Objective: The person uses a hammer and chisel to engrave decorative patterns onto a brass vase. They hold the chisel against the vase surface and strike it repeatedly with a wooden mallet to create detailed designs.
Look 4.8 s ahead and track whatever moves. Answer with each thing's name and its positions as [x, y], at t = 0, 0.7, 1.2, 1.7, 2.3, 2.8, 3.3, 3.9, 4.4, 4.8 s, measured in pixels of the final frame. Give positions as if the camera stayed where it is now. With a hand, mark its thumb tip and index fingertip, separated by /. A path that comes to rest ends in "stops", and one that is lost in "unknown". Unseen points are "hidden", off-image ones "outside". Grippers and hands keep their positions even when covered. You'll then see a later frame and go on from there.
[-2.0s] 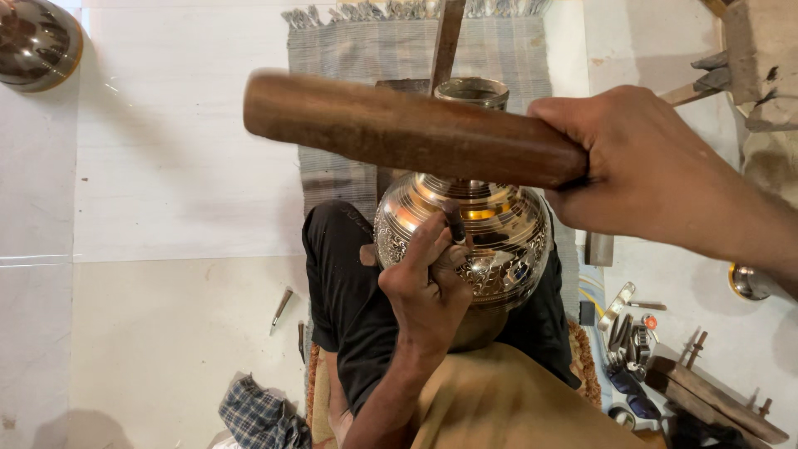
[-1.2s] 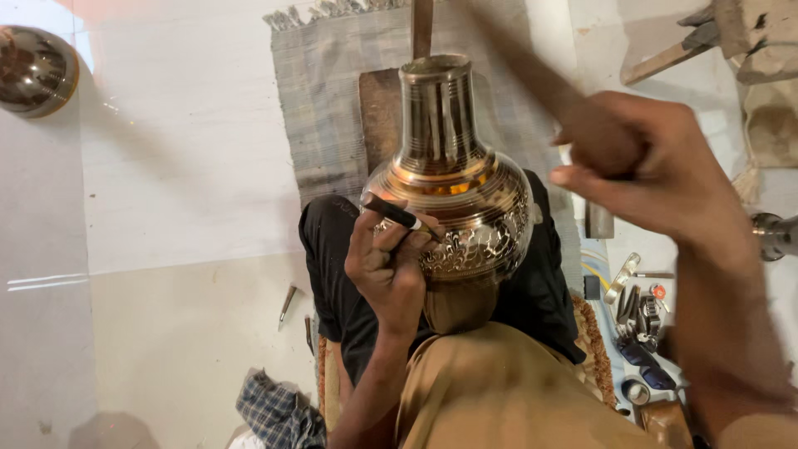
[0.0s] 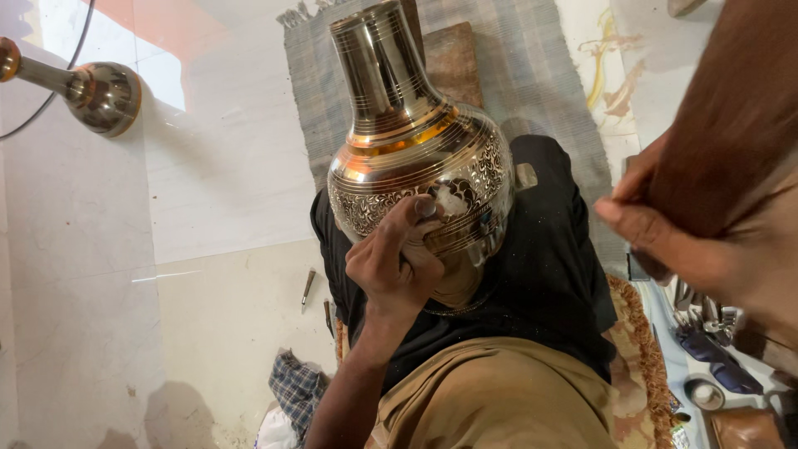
wooden mallet stick: [729, 125] [555, 199] [578, 193] [571, 207] [608, 169] [567, 203] [606, 108] [538, 209] [552, 211] [559, 197]
left hand: [412, 218]/[416, 196] [405, 234]/[405, 204] [400, 234]/[417, 192] [403, 243]/[421, 198] [398, 216]/[397, 191] [414, 237]/[409, 226] [387, 223]/[397, 186] [417, 246]/[400, 252] [414, 243]/[405, 234] [398, 237]/[407, 221]
right hand: [598, 217]/[612, 200] [642, 226]/[638, 192] [654, 237]/[644, 201] [665, 253]/[653, 216] [650, 234]/[645, 199] [674, 219]/[658, 174] [596, 205]/[605, 182] [653, 230]/[643, 189] [659, 251]/[641, 206] [647, 242]/[632, 200]

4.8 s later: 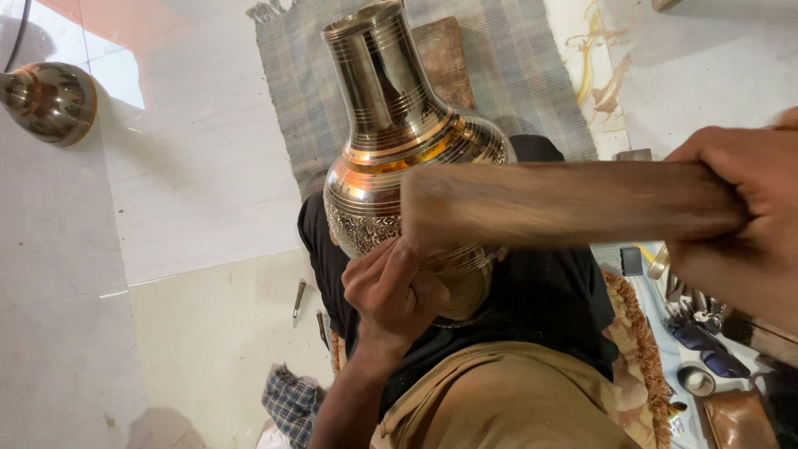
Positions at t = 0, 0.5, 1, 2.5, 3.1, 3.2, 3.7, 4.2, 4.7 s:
wooden mallet stick: [576, 203] [588, 230] [653, 242] [590, 145] [579, 167] [585, 173] [568, 159] [497, 183] [507, 188]
dark-handled engraving chisel: hidden hidden [465, 238] [450, 218] [402, 215] [406, 230] [434, 223] [438, 223] hidden
left hand: [415, 256]/[424, 239] [415, 258]/[427, 218] [414, 257]/[444, 219] [407, 252]/[427, 206] [407, 228]/[406, 204] [407, 232]/[397, 210] [406, 239]/[411, 217] [420, 260]/[422, 217] [428, 253]/[433, 213]
right hand: [671, 249]/[655, 206] [690, 259]/[680, 219] [689, 267]/[683, 225] [696, 202]/[682, 175] [642, 237]/[648, 213] [584, 251]/[603, 231] [554, 256]/[573, 222] [565, 245]/[574, 203] [588, 240]/[591, 194]

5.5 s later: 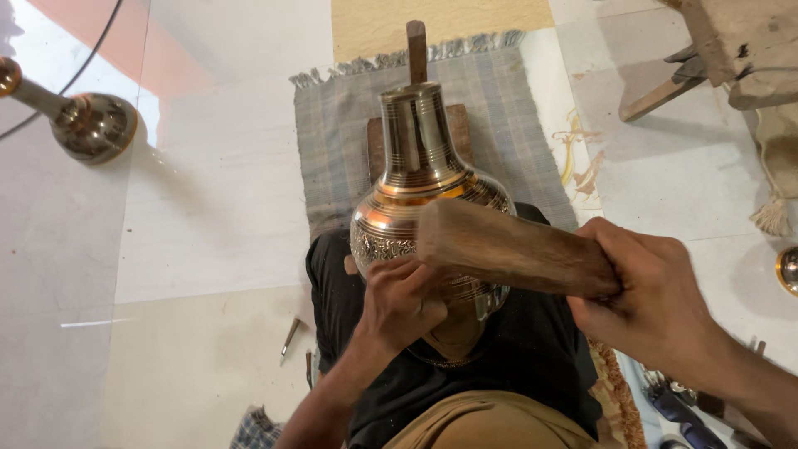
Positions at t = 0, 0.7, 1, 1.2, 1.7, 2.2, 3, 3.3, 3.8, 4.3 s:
wooden mallet stick: [521, 251] [572, 205] [536, 302] [573, 277] [573, 246] [599, 221] [646, 233] [590, 272] [669, 263] [596, 280]
dark-handled engraving chisel: hidden [429, 223] [458, 234] [474, 231] [498, 254] [493, 255] [493, 262] [496, 264] [506, 270] [506, 274]
left hand: [435, 294]/[448, 265] [439, 241]/[433, 214] [456, 253]/[455, 213] [428, 253]/[459, 222] [442, 258]/[493, 234] [445, 257]/[493, 241] [438, 261]/[494, 242] [444, 267]/[498, 247] [448, 265]/[499, 251] [451, 266]/[506, 257]
right hand: [575, 300]/[576, 256] [539, 280]/[551, 270] [503, 361]/[508, 331] [524, 347]/[531, 315] [552, 319]/[561, 295] [600, 281]/[617, 271] [575, 299]/[589, 287] [574, 304]/[586, 290] [577, 303]/[587, 301] [581, 330]/[594, 316]

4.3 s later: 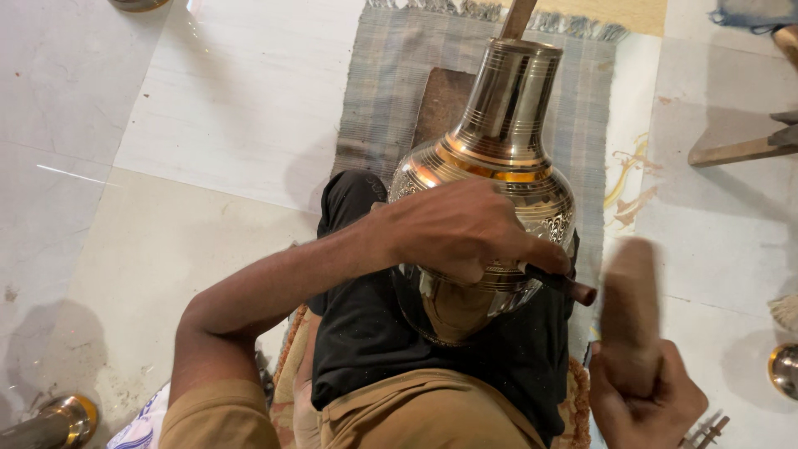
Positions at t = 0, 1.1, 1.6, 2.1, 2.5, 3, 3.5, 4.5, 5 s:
wooden mallet stick: [630, 318] [621, 282] [602, 260] [656, 267] [683, 256] [569, 265] [616, 300] [572, 279] [551, 247]
dark-handled engraving chisel: [557, 282] [542, 249] [540, 241] [536, 246] [536, 248] [537, 254] [538, 261] hidden hidden
left hand: [498, 252]/[566, 265] [460, 240]/[544, 227] [478, 229]/[541, 222] [475, 230]/[537, 221] [480, 248]/[536, 228] [464, 236]/[532, 238] [464, 241]/[539, 236] [477, 223]/[533, 242] [470, 224]/[530, 219]
right hand: [592, 359]/[612, 351] [639, 351]/[655, 329] [594, 341]/[602, 322] [622, 324]/[631, 308] [628, 317]/[639, 304] [612, 345]/[630, 305] [616, 347]/[632, 316] [588, 341]/[607, 326] [617, 335]/[629, 302]

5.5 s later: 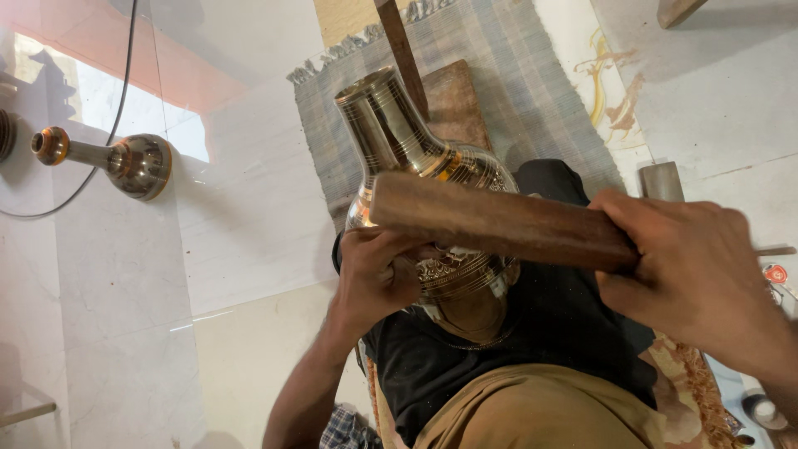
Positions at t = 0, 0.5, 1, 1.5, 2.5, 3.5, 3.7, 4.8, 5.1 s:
wooden mallet stick: [505, 223] [524, 187] [498, 209] [578, 181] [587, 250] [580, 210] [592, 201] [583, 224] [717, 194]
dark-handled engraving chisel: hidden [449, 230] [452, 234] [455, 238] [460, 242] [448, 227] [455, 225] [471, 225] [475, 222]
left hand: [404, 255]/[434, 229] [402, 255]/[438, 223] [398, 256]/[437, 218] [392, 261]/[440, 225] [410, 270]/[452, 220] [394, 241]/[442, 209] [415, 240]/[445, 212] [427, 227]/[467, 207] [433, 230]/[466, 206]
right hand: [598, 280]/[598, 223] [564, 265]/[575, 211] [596, 260]/[594, 216] [573, 267]/[574, 242] [629, 299]/[631, 259] [647, 272]/[655, 242] [638, 245]/[644, 240] [575, 295]/[592, 271] [634, 267]/[644, 261]

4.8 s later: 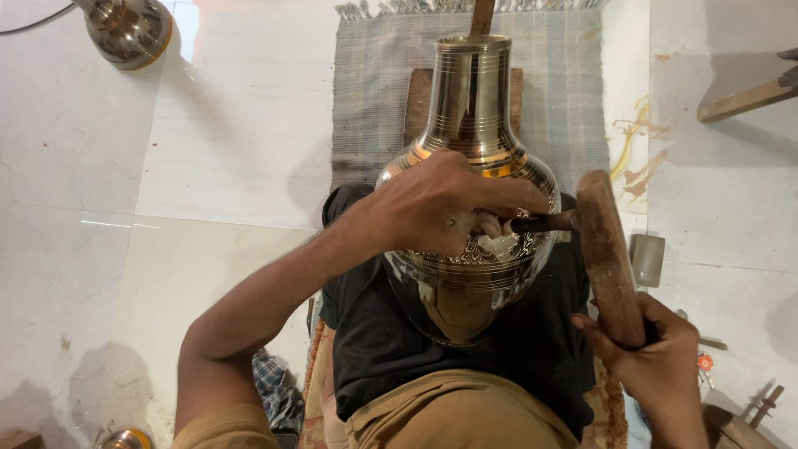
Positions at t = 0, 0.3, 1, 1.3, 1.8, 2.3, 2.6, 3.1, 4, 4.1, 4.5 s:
wooden mallet stick: [610, 262] [746, 272] [676, 270] [650, 276] [720, 305] [639, 301] [726, 323] [661, 261] [714, 248] [755, 285] [667, 255]
dark-handled engraving chisel: [536, 224] [542, 223] [542, 227] [540, 232] [543, 242] [541, 248] [543, 252] [546, 224] [552, 215] stops
left hand: [482, 213]/[547, 205] [488, 217]/[546, 204] [487, 222]/[544, 210] [483, 227]/[552, 211] [481, 227]/[553, 219] [490, 228]/[549, 229] [486, 229]/[546, 231] [484, 211]/[541, 206] [507, 222]/[558, 206] stops
right hand: [581, 324]/[601, 307] [646, 313]/[657, 311] [648, 320]/[661, 312] [652, 326]/[662, 308] [647, 331]/[654, 322] [643, 338]/[653, 332] [635, 326]/[644, 345] [643, 312]/[655, 306] [629, 311]/[649, 296] [647, 304]/[663, 294] [646, 312]/[658, 300]

